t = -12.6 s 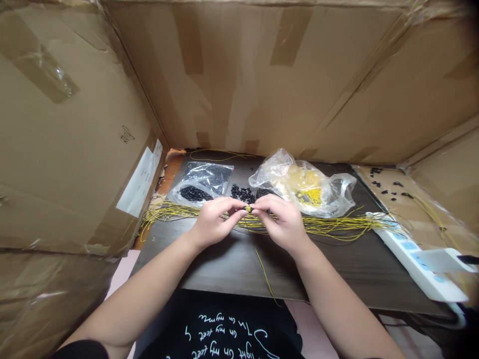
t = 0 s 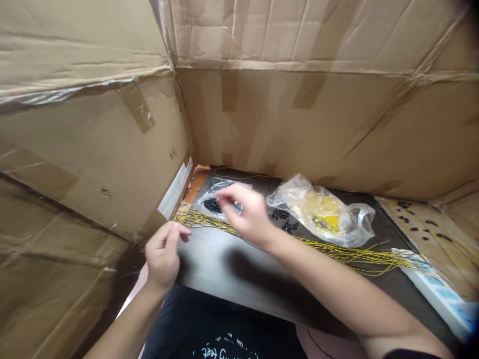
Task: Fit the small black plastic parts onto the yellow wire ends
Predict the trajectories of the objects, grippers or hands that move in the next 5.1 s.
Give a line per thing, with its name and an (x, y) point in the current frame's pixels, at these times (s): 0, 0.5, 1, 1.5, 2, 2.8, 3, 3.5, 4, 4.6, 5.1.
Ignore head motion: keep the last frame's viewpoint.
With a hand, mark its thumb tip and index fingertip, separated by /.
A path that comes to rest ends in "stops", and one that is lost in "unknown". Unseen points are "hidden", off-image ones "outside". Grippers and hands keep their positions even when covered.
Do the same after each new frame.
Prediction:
thin yellow wire: hidden hidden hidden (280, 239) (252, 237) (302, 229) (297, 228) (310, 243) (311, 254) (270, 281) (250, 269)
thin black wire: hidden hidden hidden hidden hidden hidden hidden hidden hidden (278, 286) (268, 279)
left hand: (177, 226)/(184, 231) (186, 235)/(190, 246) (183, 223)/(186, 221) (179, 210)/(182, 212) (187, 207)/(189, 211) (209, 202)/(210, 207) (200, 194)/(201, 197) (201, 202)/(200, 208) (237, 218)/(234, 223) (259, 214)/(254, 220) (250, 205)/(249, 209)

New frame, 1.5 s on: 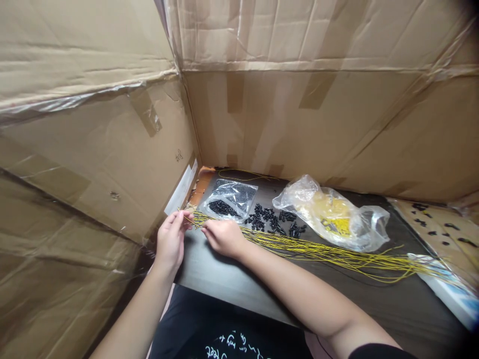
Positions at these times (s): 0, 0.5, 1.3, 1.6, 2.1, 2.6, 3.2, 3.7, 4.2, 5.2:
thin yellow wire: (288, 242) (259, 240) (311, 232) (306, 231) (320, 247) (322, 258) (278, 286) (257, 273) (255, 280) (259, 284)
thin black wire: hidden hidden hidden hidden hidden hidden (287, 291) (276, 284) (275, 289) (274, 292)
left hand: (185, 212)/(188, 214) (193, 210)/(195, 213) (215, 204)/(215, 209) (206, 196)/(207, 199) (207, 204)/(206, 210) (244, 220)/(240, 225) (266, 216)/(261, 223) (256, 207)/(256, 211) (256, 210)/(255, 212) unknown
right hand: (204, 230)/(205, 231) (264, 247)/(272, 251) (430, 217)/(425, 227) unknown

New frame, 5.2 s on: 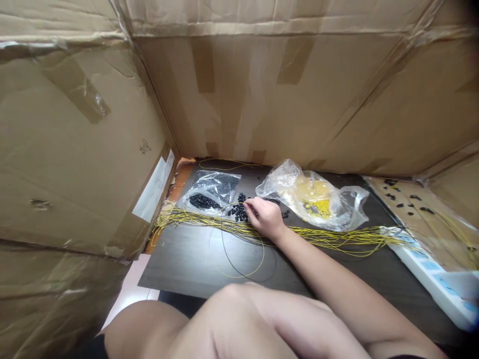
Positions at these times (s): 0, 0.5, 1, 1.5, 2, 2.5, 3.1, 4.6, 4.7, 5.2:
thin yellow wire: (243, 276) (244, 277) (240, 277) (240, 277) (237, 281) (238, 282) (238, 282) (237, 290) stops

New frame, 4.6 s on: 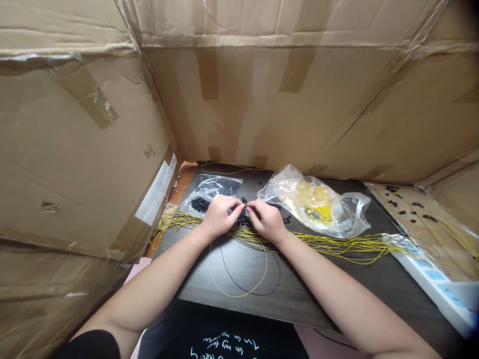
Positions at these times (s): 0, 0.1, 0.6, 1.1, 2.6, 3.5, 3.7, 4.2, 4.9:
right hand: (248, 210)/(246, 210) (248, 210)/(246, 210) (249, 208)/(246, 208) (248, 211)/(246, 210) (250, 209)/(249, 210) (249, 211)/(247, 211) (247, 211)/(248, 212) (289, 220)/(284, 219) (275, 221)/(276, 222)

